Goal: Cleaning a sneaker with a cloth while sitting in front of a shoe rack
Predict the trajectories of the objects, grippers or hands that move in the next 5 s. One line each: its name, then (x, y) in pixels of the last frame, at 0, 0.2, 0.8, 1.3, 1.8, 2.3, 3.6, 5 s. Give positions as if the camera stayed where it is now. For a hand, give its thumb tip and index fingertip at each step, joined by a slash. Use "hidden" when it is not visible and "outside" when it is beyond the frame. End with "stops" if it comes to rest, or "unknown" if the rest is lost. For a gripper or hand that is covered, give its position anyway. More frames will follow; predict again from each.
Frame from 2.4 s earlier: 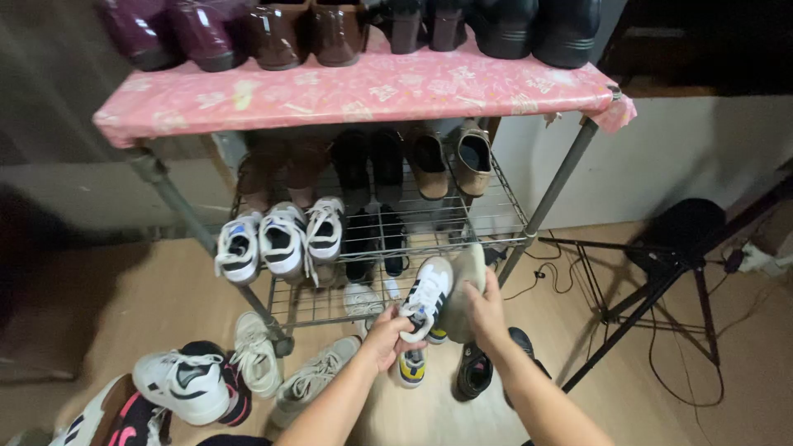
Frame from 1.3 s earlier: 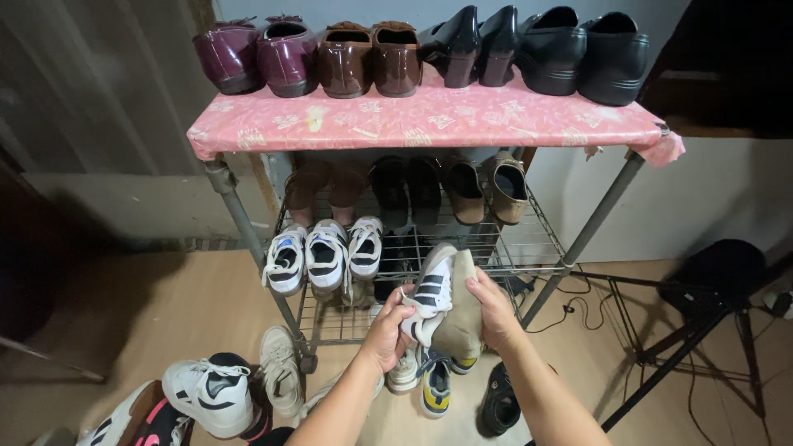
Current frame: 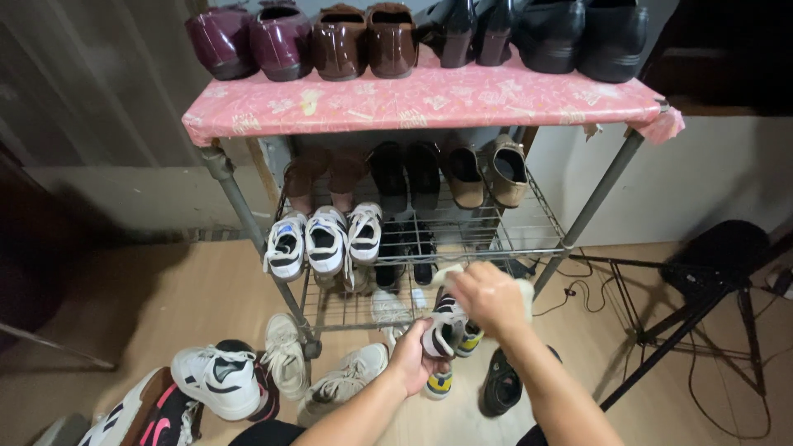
white sneaker with black stripes: (444, 325) (443, 325) (434, 290) (426, 280) (429, 269) (430, 284) (422, 269) (418, 268)
beige cleaning cloth: (518, 292) (462, 277) (461, 297) (480, 291) (476, 296) (475, 297) (442, 280) (437, 266)
left hand: (432, 320)/(447, 328) (430, 327)/(444, 336) (422, 316)/(416, 291) (426, 311)/(405, 276) (392, 291)/(406, 273) (414, 310)/(400, 275) (431, 288)/(405, 268) (424, 288)/(398, 267)
right hand: (445, 284)/(453, 277) (462, 273)/(474, 265) (470, 287)/(465, 290) (492, 268)/(487, 266) (487, 270)/(491, 261) (486, 267)/(491, 257) (433, 305)/(431, 276) (433, 288)/(431, 258)

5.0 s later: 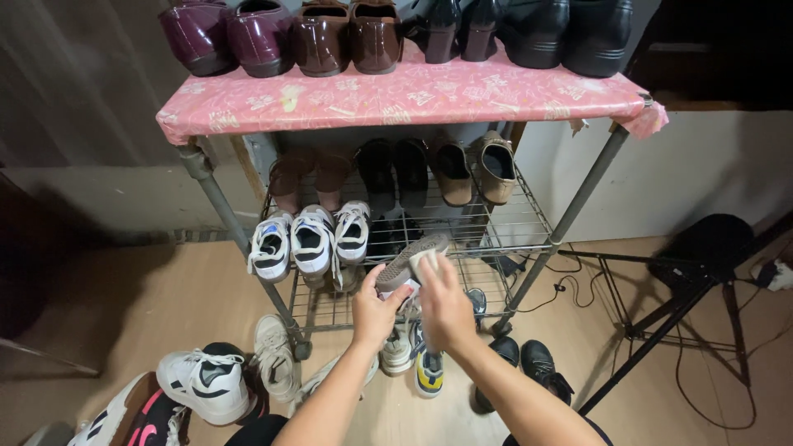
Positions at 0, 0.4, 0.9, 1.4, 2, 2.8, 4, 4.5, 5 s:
white sneaker with black stripes: (406, 266) (404, 269) (410, 267) (407, 270) (403, 257) (404, 251) (394, 258) (394, 257) (380, 253)
beige cleaning cloth: (425, 264) (437, 253) (456, 270) (445, 275) (411, 273) (419, 278) (425, 279) (430, 280) (419, 287)
left hand: (412, 286)/(386, 266) (405, 280)/(381, 263) (402, 280)/(380, 264) (402, 282)/(380, 266) (386, 270)/(371, 258) (399, 278)/(376, 264) (405, 296)/(398, 277) (413, 294)/(405, 278) (405, 290)/(384, 265)
right hand: (422, 286)/(419, 256) (447, 271)/(429, 255) (459, 257)/(463, 232) (446, 266)/(452, 236) (414, 303)/(397, 287) (422, 300)/(405, 288) (431, 294)/(409, 286) (437, 297)/(417, 287) (426, 308)/(408, 286)

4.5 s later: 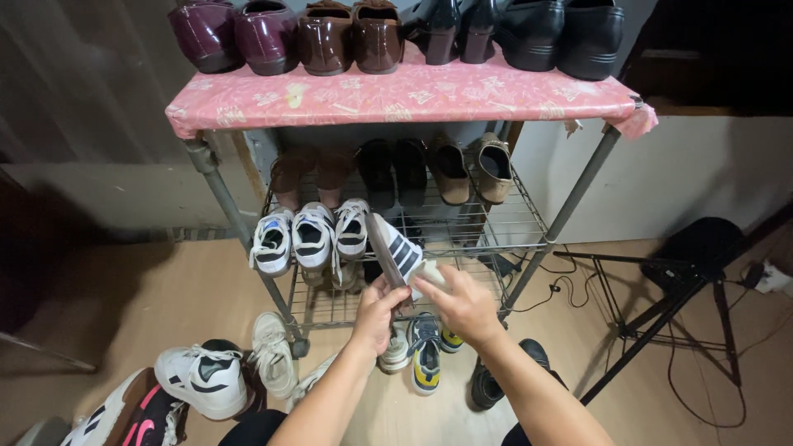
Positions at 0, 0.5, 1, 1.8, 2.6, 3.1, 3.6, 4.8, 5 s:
white sneaker with black stripes: (394, 253) (380, 249) (395, 252) (398, 252) (401, 259) (400, 257) (394, 255) (414, 254) (411, 254)
beige cleaning cloth: (429, 275) (418, 282) (442, 267) (446, 264) (439, 268) (431, 269) (421, 292) (437, 284) (438, 280)
left hand: (412, 288)/(405, 273) (405, 285)/(383, 261) (420, 290)/(394, 259) (420, 292)/(394, 259) (405, 280)/(400, 273) (404, 276)/(391, 267) (404, 275)/(389, 266) (414, 282)/(401, 263) (416, 282)/(398, 261)
right hand: (435, 292)/(416, 281) (425, 302)/(408, 280) (443, 291)/(431, 260) (445, 287)/(435, 258) (440, 287)/(422, 267) (435, 290)/(417, 268) (427, 319)/(414, 298) (441, 302)/(425, 292) (446, 297)/(428, 288)

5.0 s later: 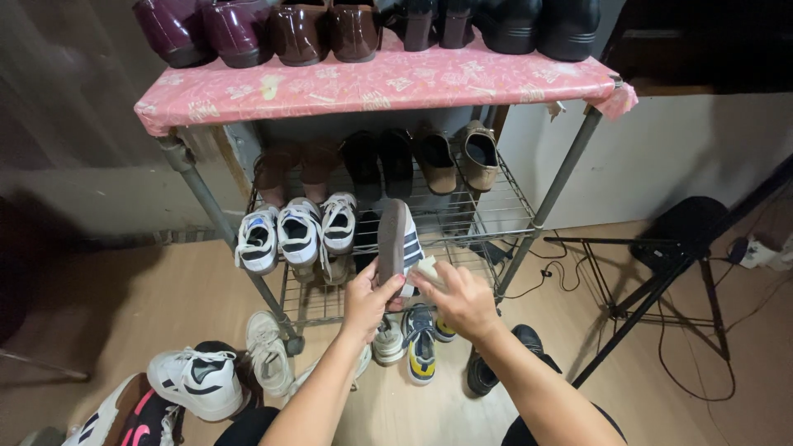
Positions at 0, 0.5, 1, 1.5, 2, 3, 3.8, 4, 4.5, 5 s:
white sneaker with black stripes: (399, 245) (391, 246) (398, 258) (397, 260) (394, 255) (384, 244) (392, 245) (380, 240) (385, 251) (382, 262)
beige cleaning cloth: (426, 270) (419, 274) (415, 286) (415, 289) (414, 286) (417, 279) (428, 271) (415, 277) (408, 280) (419, 278)
left hand: (404, 274)/(386, 253) (395, 270)/(383, 258) (386, 271)/(385, 269) (385, 274)/(384, 274) (385, 272)/(382, 268) (398, 276)/(374, 255) (406, 283)/(377, 254) (392, 272)/(372, 252) (371, 264)/(363, 259) (356, 264)/(394, 276)
right hand: (434, 287)/(416, 278) (430, 293)/(407, 279) (419, 303)/(404, 294) (423, 304)/(399, 297) (423, 303)/(403, 294) (422, 302)/(400, 280) (431, 291)/(413, 272) (421, 296)/(404, 282) (417, 300)/(402, 292) (423, 294)/(412, 286)

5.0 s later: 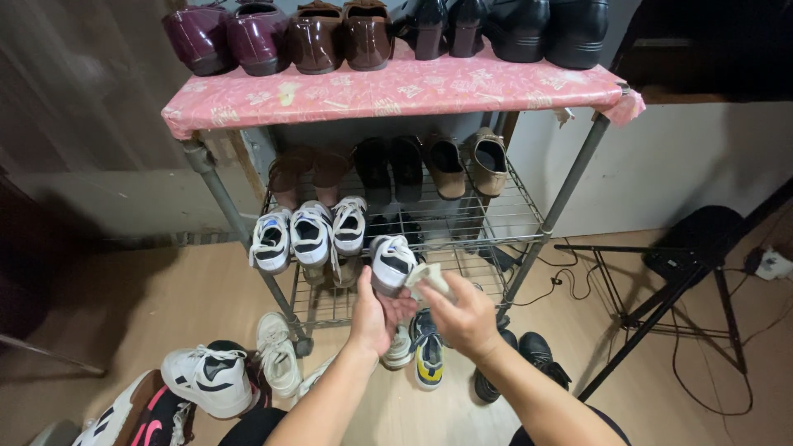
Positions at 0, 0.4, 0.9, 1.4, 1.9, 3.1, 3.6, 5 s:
white sneaker with black stripes: (392, 264) (406, 265) (409, 263) (417, 269) (416, 271) (394, 261) (390, 256) (396, 260)
beige cleaning cloth: (428, 280) (423, 282) (407, 290) (408, 291) (415, 291) (419, 279) (415, 280) (429, 267)
left hand: (365, 265)/(403, 278) (396, 265)/(405, 267) (383, 272)/(392, 258) (391, 265)/(398, 276) (386, 266)/(404, 271) (378, 273)/(379, 264) (376, 271)/(368, 257) (385, 271)/(377, 259)
right hand: (431, 295)/(420, 287) (424, 299)/(411, 289) (416, 305)/(400, 299) (420, 305)/(400, 299) (422, 305)/(406, 298) (423, 296)/(406, 281) (420, 298)/(402, 283) (433, 288)/(418, 266)

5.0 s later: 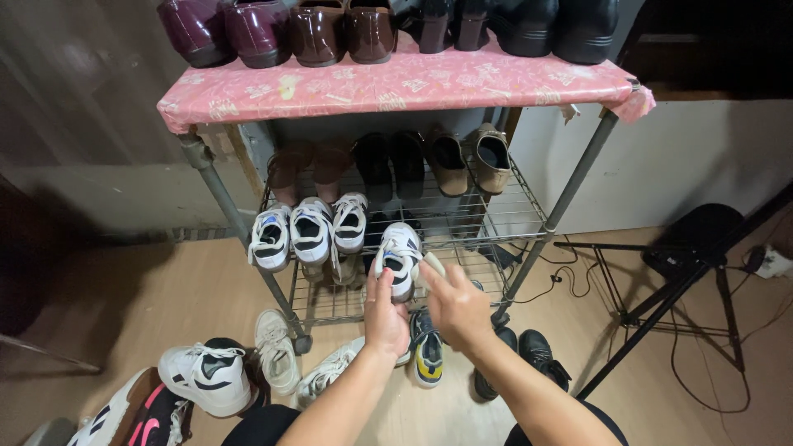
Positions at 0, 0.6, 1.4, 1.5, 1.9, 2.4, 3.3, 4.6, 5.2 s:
beige cleaning cloth: (432, 266) (416, 288) (425, 282) (423, 283) (428, 275) (458, 259) (463, 263) (440, 260) (432, 246)
left hand: (387, 270)/(378, 257) (381, 265)/(392, 263) (381, 265)/(400, 268) (379, 266)/(398, 268) (362, 261)/(384, 262) (394, 282)/(395, 253) (390, 292)/(393, 258) (416, 313)/(401, 257) (402, 314)/(397, 262)
right hand: (436, 287)/(421, 265) (422, 299)/(406, 291) (420, 305)/(411, 277) (417, 307)/(405, 278) (435, 295)/(418, 282) (451, 279)/(442, 252) (455, 272)/(451, 244) (438, 280)/(425, 262) (433, 261)/(419, 251)

